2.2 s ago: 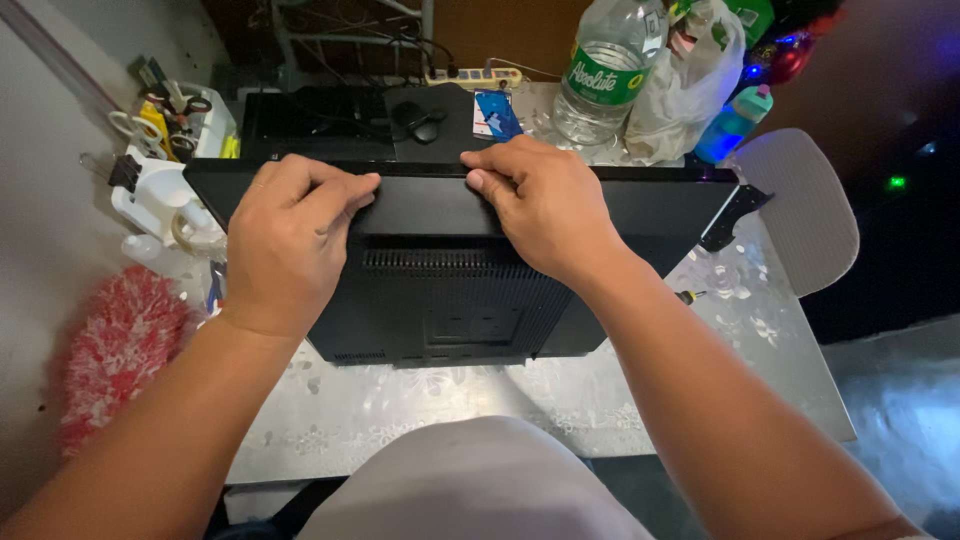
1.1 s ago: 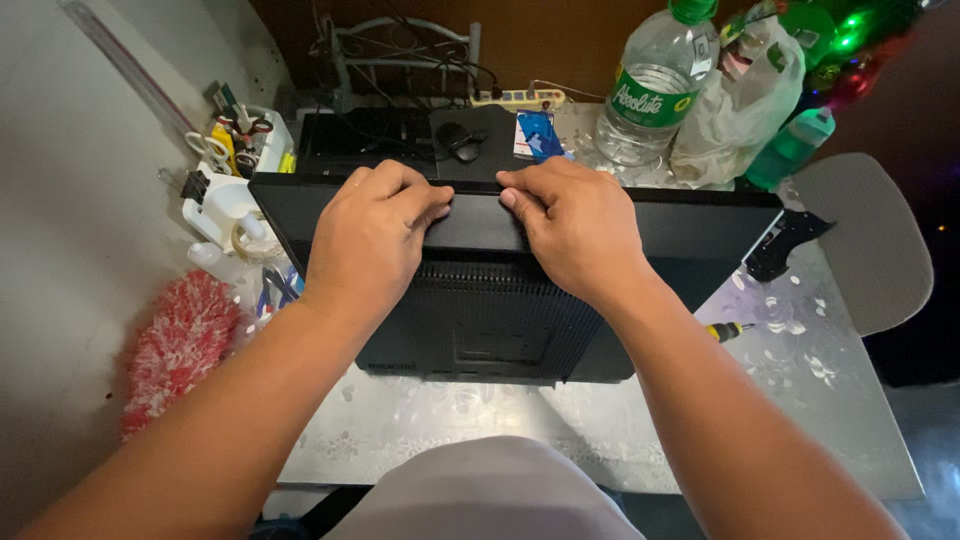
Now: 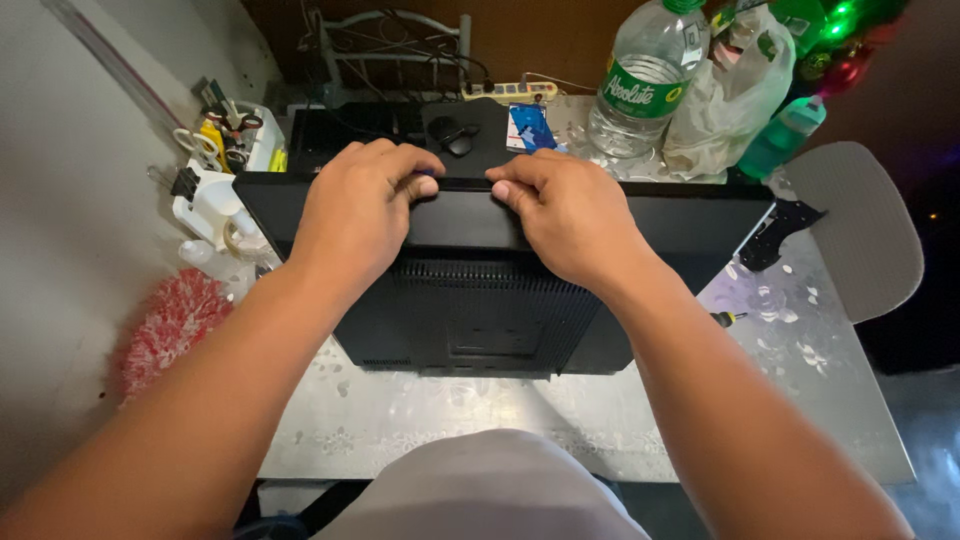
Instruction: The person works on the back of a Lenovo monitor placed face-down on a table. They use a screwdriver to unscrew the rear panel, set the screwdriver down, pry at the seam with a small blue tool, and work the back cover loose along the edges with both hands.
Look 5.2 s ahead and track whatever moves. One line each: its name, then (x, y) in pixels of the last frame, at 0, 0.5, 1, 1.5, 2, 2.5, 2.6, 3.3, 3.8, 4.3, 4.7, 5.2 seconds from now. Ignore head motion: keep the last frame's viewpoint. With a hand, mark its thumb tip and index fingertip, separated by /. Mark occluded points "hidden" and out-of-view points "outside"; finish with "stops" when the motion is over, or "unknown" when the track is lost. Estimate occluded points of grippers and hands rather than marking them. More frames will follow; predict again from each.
blue plastic pry pick: (427, 174) (423, 197) (384, 205) (367, 187) (350, 169) (397, 235) (392, 222) (413, 179) (492, 190) (497, 186) (495, 173) (482, 182)
left hand: (433, 181)/(432, 167) (410, 205)/(413, 189) (373, 216)/(373, 208) (365, 211)/(368, 204) (345, 176)/(346, 152) (378, 225)/(395, 221) (374, 215)/(394, 203) (391, 179)/(404, 167) (476, 196)/(480, 181) (493, 193)/(481, 165) (353, 179)/(331, 158) (309, 179)/(269, 165)
right hand: (499, 187)/(493, 174) (501, 191)/(497, 175) (502, 190)/(497, 176) (504, 193)/(498, 179) (502, 193)/(497, 178) (503, 191)/(497, 177) (502, 196)/(496, 181) (503, 190)/(498, 174) (492, 201)/(495, 186) (504, 196)/(514, 192) (502, 182)/(512, 179) (488, 192)/(496, 178)

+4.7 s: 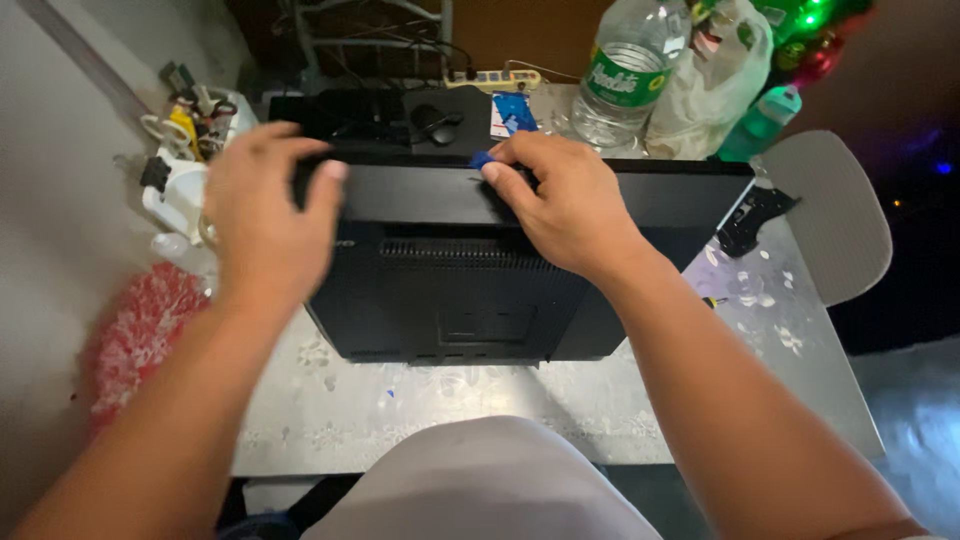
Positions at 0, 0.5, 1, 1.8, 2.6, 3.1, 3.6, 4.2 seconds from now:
blue plastic pry pick: (482, 160) (465, 169) (393, 174) (415, 176) hidden hidden (385, 151) (388, 168)
left hand: (336, 167)/(312, 146) (289, 168)/(246, 154) (293, 173)/(247, 153) (295, 172)/(234, 137) (296, 166)/(252, 141) (298, 159)/(251, 138) (295, 162)/(253, 142) (294, 163)/(245, 142)
right hand: (489, 170)/(499, 167) (476, 180)/(483, 166) (422, 184)/(402, 191) (416, 185)/(411, 160) (346, 184)/(352, 180) (396, 171)/(404, 170) (388, 160)/(390, 145) (396, 176)/(402, 166)

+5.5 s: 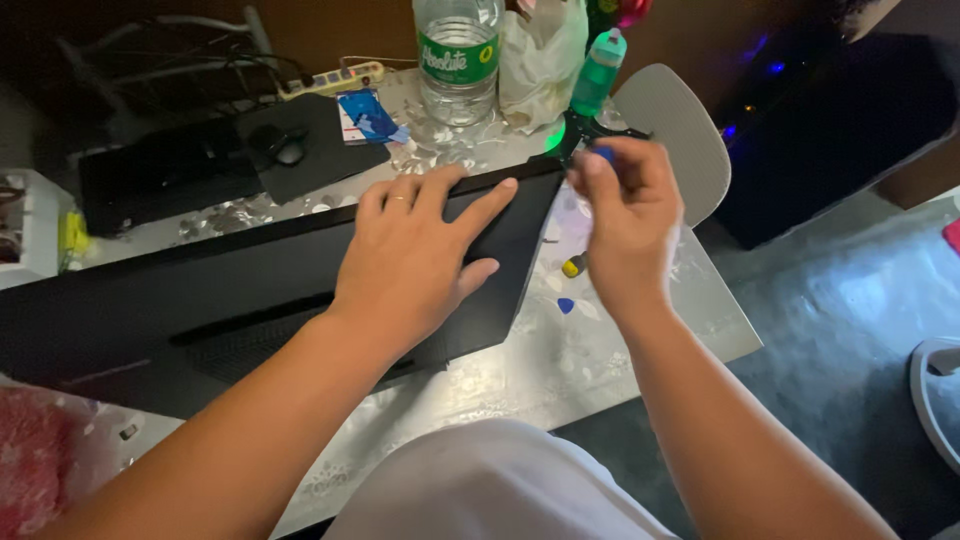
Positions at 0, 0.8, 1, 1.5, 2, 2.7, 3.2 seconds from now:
blue plastic pry pick: (602, 152) (528, 300) (528, 300) (528, 300) (528, 300) hidden hidden
blue plastic pry pick: (566, 305) (556, 311) (557, 311) (551, 246) (520, 174) (382, 195) hidden
left hand: (488, 269)/(509, 184) (481, 268)/(502, 189) (478, 269)/(500, 188) (482, 261)/(488, 179) (491, 255)/(484, 176) (373, 264)/(317, 183) (354, 266)/(298, 187)
right hand: (590, 168)/(594, 158) (554, 321)/(549, 299) (554, 317)/(555, 303) (540, 252)/(544, 247) (529, 183)/(531, 168) (405, 209)/(391, 196) (349, 212)/(332, 204)

